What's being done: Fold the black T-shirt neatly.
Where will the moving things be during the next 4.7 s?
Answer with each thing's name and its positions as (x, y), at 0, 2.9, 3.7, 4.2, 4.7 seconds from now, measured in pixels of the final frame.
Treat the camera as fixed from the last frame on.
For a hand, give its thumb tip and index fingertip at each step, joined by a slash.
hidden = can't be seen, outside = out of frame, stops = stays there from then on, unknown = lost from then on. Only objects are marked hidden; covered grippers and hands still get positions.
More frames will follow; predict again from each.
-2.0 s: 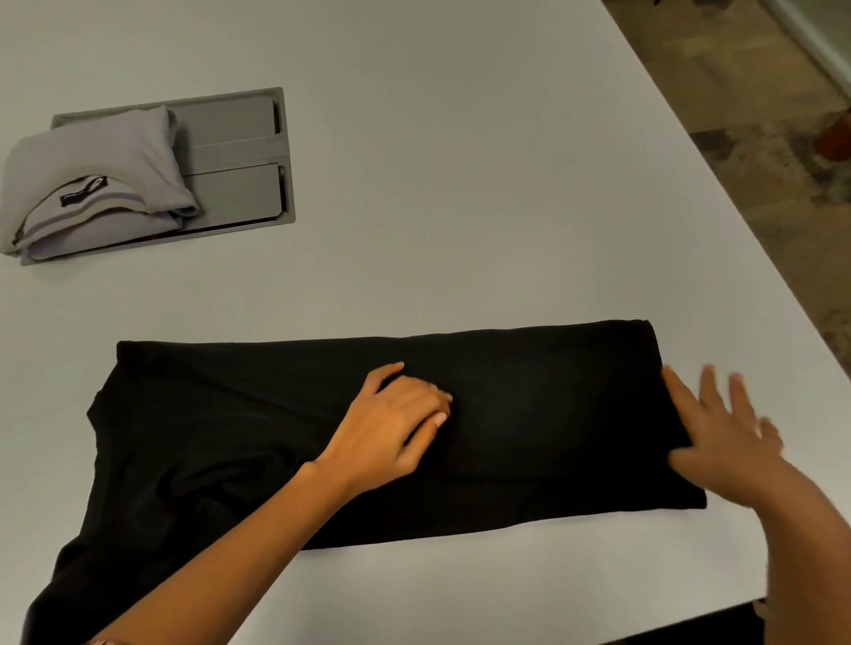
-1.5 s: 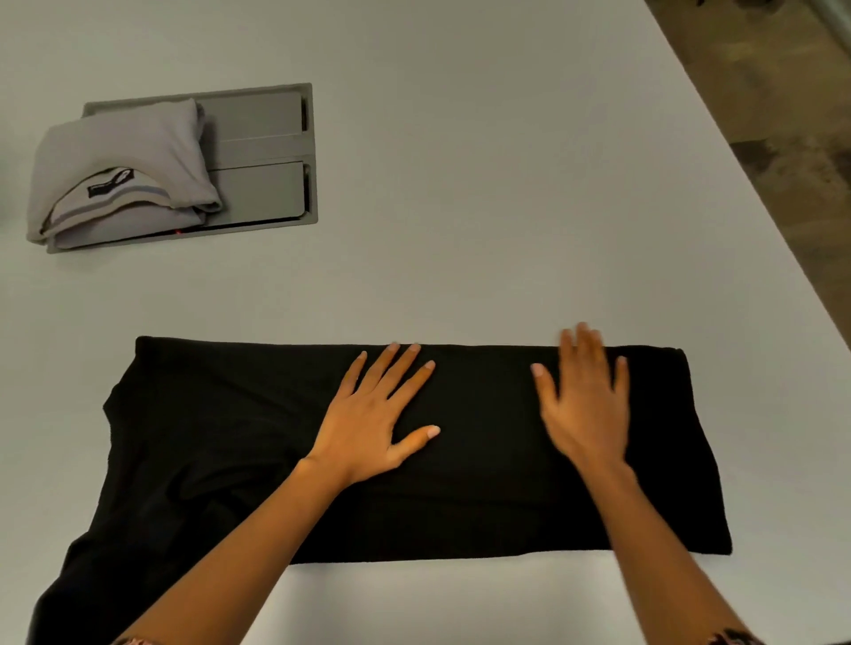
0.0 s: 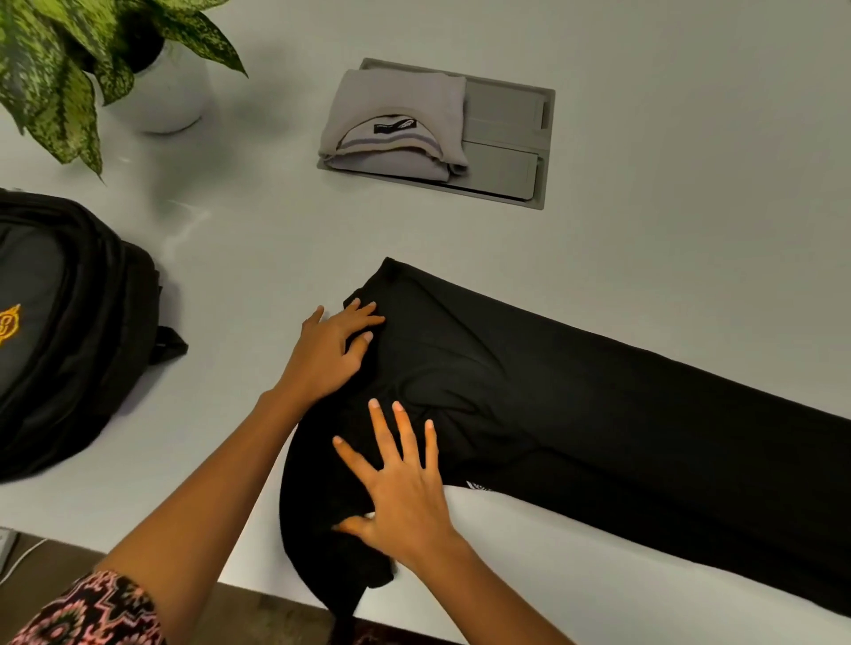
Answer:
black T-shirt: (545, 432) (617, 448) (595, 439) (599, 432) (598, 430)
left hand: (367, 333)/(382, 315) (370, 382)/(379, 396) (509, 351)/(516, 399) (487, 326)/(472, 377) (446, 340)/(450, 363)
right hand: (338, 526)/(343, 439) (734, 546)/(693, 489) unknown

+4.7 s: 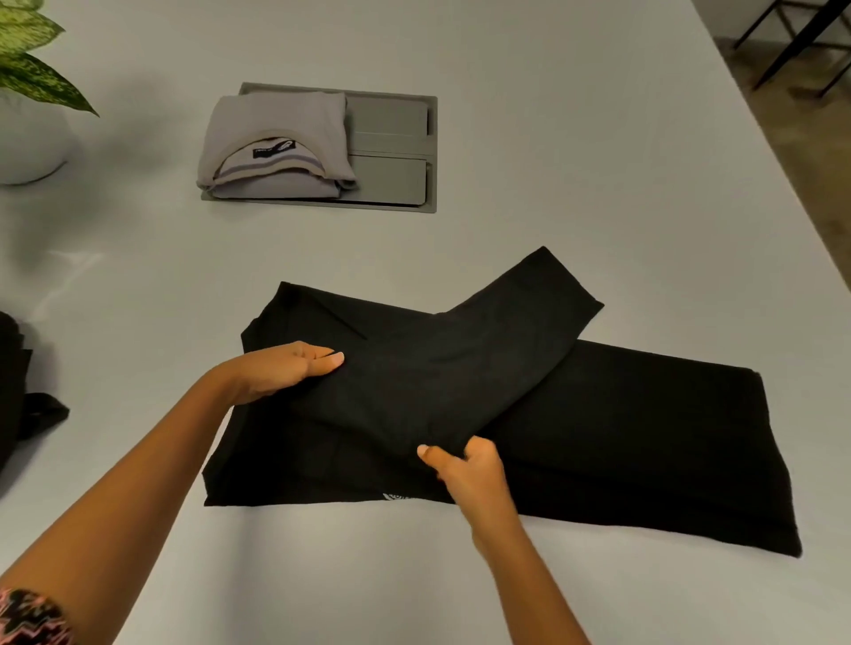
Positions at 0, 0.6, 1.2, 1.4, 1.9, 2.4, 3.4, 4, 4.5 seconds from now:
black T-shirt: (499, 419) (491, 422) (482, 422) (482, 419) (480, 418) (479, 423) (500, 434) (493, 424) (496, 424)
left hand: (341, 357)/(352, 379) (318, 386)/(299, 409) (281, 345)/(275, 364) (294, 335)/(270, 350) (273, 351)/(249, 342) (343, 420)/(339, 372) (295, 413)/(301, 425) (408, 334)/(393, 320) (443, 480)/(464, 439)
right hand: (422, 453)/(433, 462) (410, 457)/(421, 485) (432, 331)/(433, 306) (423, 334)/(428, 318) (431, 338)/(432, 333) (424, 419)/(429, 394) (526, 522)/(530, 517) (635, 395)/(660, 380) (668, 373)/(685, 371)

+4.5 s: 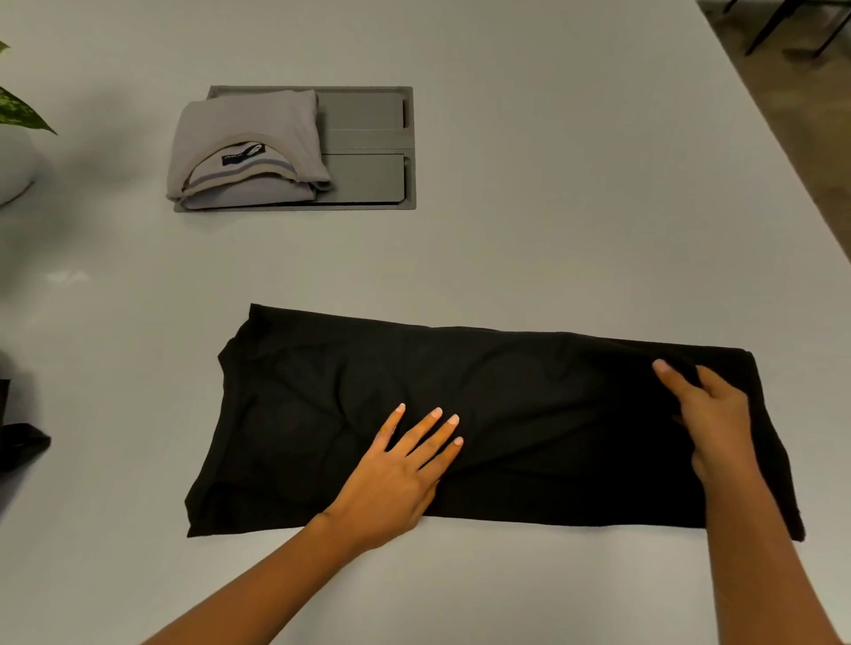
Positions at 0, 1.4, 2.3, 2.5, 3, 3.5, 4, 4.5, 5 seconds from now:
left hand: (434, 486)/(453, 442) (316, 358)/(294, 328) (309, 400)/(311, 389) (290, 388)/(292, 384) (366, 403)/(372, 384) (371, 336)/(362, 312) (337, 319)/(329, 316) (600, 431)/(591, 380) (701, 436)/(707, 388)
right hand: (659, 363)/(677, 359) (530, 390)/(541, 366) (393, 510)/(391, 438) (427, 516)/(395, 444) (422, 426)/(430, 382) (669, 370)/(686, 353) (734, 362)/(743, 366) (625, 381)/(649, 355) (723, 399)/(749, 414)

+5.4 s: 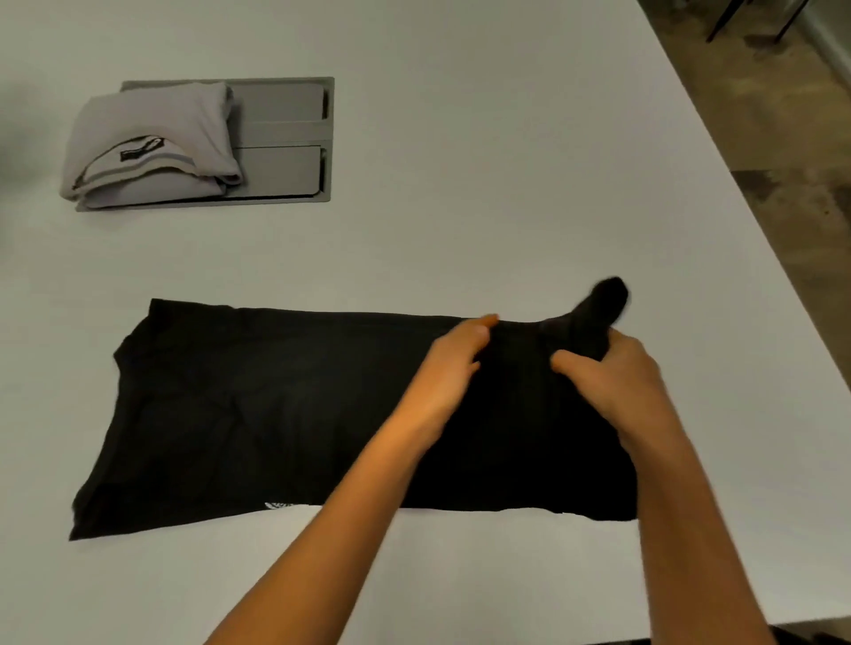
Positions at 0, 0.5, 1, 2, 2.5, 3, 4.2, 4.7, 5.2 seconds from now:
black T-shirt: (379, 410) (290, 413) (290, 416) (306, 411) (303, 413) (404, 410) (289, 419) stops
left hand: (484, 338)/(500, 322) (330, 369)/(331, 364) (320, 378)/(304, 327) (381, 373)/(357, 322) (383, 372)/(357, 321) (440, 394)/(417, 340) (224, 397)/(183, 359) (301, 409)/(249, 366) (330, 435)/(276, 365)
right hand: (556, 360)/(561, 343) (356, 368)/(373, 337) (354, 409)/(382, 367) (463, 310)/(467, 312) (443, 379)/(485, 374) (552, 372)/(579, 368) (290, 380)/(328, 338) (301, 327)/(320, 309) (308, 323)/(324, 302)

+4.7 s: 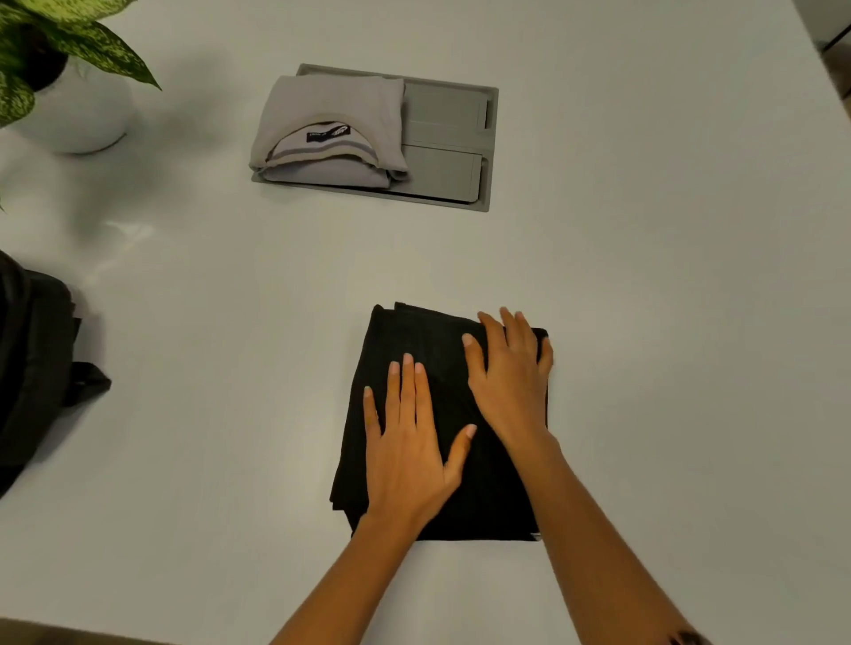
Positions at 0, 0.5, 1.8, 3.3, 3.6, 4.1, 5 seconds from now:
black T-shirt: (445, 423) (445, 430) (434, 420) (489, 395) (486, 414) (483, 428) (495, 440)
left hand: (466, 420)/(416, 365) (495, 452)/(439, 369) (457, 455)/(432, 409) (481, 356)/(488, 361) (457, 396)/(432, 396) (438, 446)/(407, 441) (512, 389)/(497, 347)
right hand: (470, 337)/(482, 320) (475, 333)/(485, 314) (472, 348)/(475, 317) (658, 351)/(603, 353) (590, 406)/(598, 403) (585, 469)/(620, 463) (537, 383)/(549, 348)

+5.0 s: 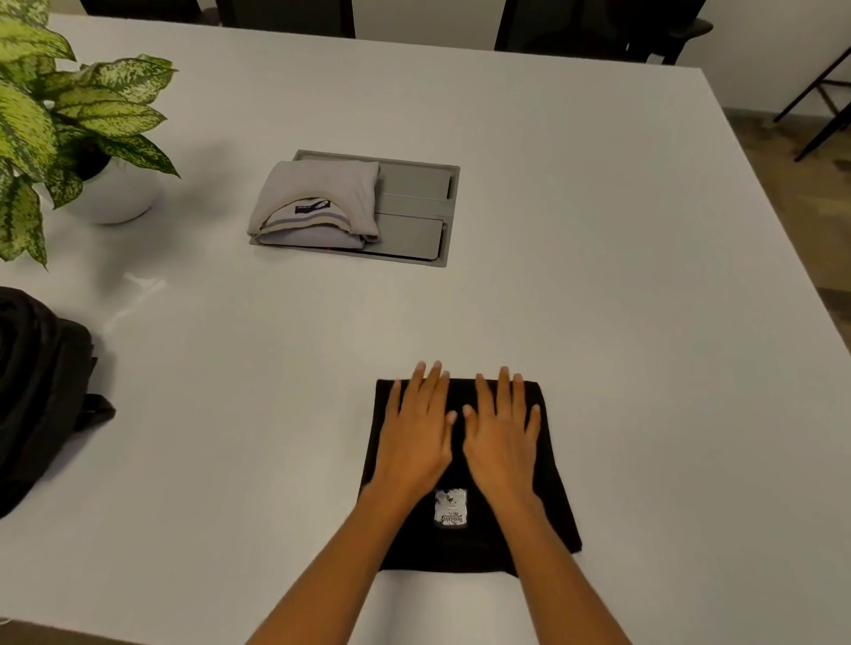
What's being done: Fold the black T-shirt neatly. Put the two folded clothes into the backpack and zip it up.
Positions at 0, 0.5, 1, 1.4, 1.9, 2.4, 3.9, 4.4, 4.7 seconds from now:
folded light grey shirt: (316, 203) (316, 203) (316, 203) (316, 203) (318, 203) (311, 209) (453, 427) stops
left hand: (445, 415)/(436, 380) (444, 415)/(434, 375) (443, 394)/(435, 361) (300, 241)/(301, 235) (261, 197)/(261, 220) (272, 195)/(279, 214) (396, 434)/(390, 420) (435, 400)/(413, 353) (442, 406)/(419, 362)
right hand: (470, 411)/(484, 381) (458, 408)/(475, 378) (455, 385)/(470, 362) (388, 250)/(402, 259) (350, 197)/(369, 211) (336, 205)/(335, 218) (496, 442)/(500, 440) (470, 382)/(510, 357) (464, 397)/(499, 366)

